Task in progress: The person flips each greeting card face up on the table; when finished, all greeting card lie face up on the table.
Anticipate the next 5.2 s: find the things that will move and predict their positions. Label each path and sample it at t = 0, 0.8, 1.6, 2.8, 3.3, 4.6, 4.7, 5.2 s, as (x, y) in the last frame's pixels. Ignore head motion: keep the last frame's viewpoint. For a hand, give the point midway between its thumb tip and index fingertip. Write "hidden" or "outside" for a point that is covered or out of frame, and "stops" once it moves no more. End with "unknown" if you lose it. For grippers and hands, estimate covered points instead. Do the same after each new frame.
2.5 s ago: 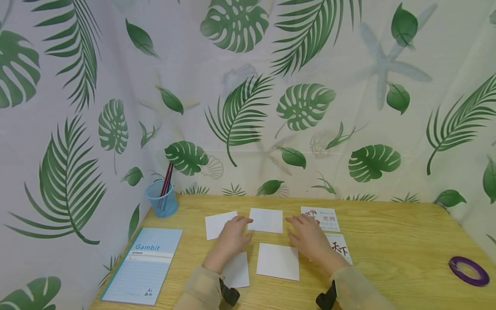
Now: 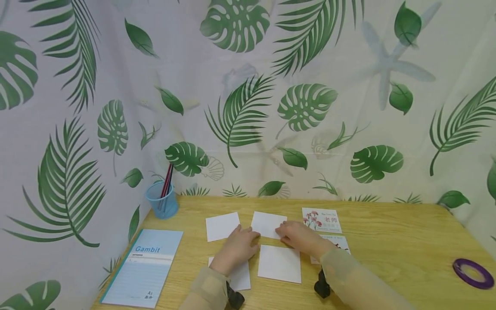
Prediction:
left hand: (266, 233) (266, 233) (268, 232) (270, 232) (269, 228) (267, 221) stops
right hand: (284, 230) (285, 229) (286, 230) (287, 229) (289, 225) (289, 219) (289, 219) (294, 216)

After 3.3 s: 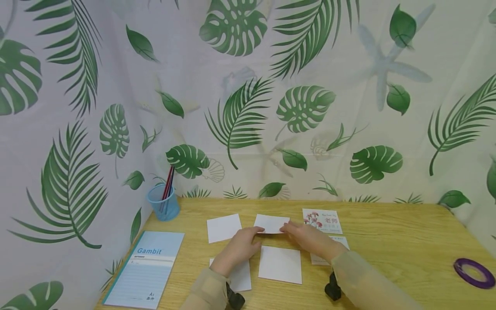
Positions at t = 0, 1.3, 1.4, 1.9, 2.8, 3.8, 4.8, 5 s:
sunflower greeting card: (271, 224) (272, 222) (272, 222) (274, 224) (277, 222) (280, 219) stops
left hand: (269, 229) (268, 222) (268, 221) (268, 219) (270, 213) stops
right hand: (289, 226) (289, 220) (289, 220) (294, 217) (300, 210) (303, 206) stops

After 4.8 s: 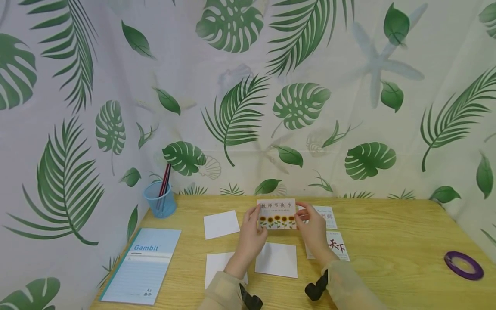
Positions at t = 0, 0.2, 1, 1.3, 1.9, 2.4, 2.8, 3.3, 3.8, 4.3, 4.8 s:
left hand: (269, 210) (269, 210) (271, 207) (273, 209) (277, 214) (277, 215) (276, 214) (276, 215) (277, 216) stops
right hand: (299, 204) (299, 204) (299, 206) (300, 208) (300, 210) (300, 210) (299, 210) (299, 211) stops

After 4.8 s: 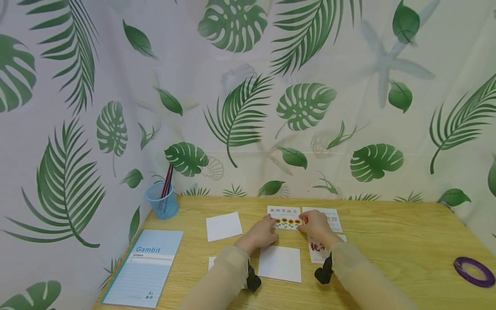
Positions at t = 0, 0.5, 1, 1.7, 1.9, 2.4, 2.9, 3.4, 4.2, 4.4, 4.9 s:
greeting card with red calligraphy: (280, 263) (280, 263) (280, 263) (280, 263) (280, 263) (280, 263) (280, 263) (280, 263) (280, 261) (281, 259) (283, 254)
left hand: (282, 221) (281, 221) (281, 225) (276, 241) (275, 245) (272, 251) (273, 255) (273, 257) (273, 256) (274, 254) (275, 247)
right hand: (301, 216) (302, 217) (299, 230) (305, 239) (304, 243) (300, 254) (296, 257) (296, 261) (297, 260) (298, 256) (300, 250)

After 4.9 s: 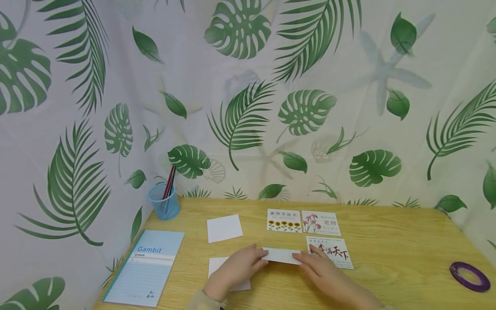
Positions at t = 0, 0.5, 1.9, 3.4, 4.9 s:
greeting card with red calligraphy: (283, 256) (284, 250) (285, 240) (284, 239) (286, 243)
left hand: (275, 249) (276, 241) (272, 231) (271, 230) (273, 234)
right hand: (299, 252) (303, 244) (310, 236) (310, 239) (308, 240)

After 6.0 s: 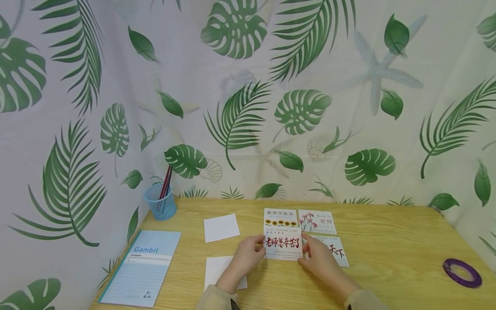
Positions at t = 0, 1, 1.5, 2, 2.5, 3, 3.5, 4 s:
left hand: (271, 236) (273, 237) (273, 239) (273, 238) (268, 234) (256, 231) (242, 232) (231, 229)
right hand: (304, 239) (301, 240) (300, 243) (301, 242) (300, 236) (293, 230) (277, 227) (268, 225)

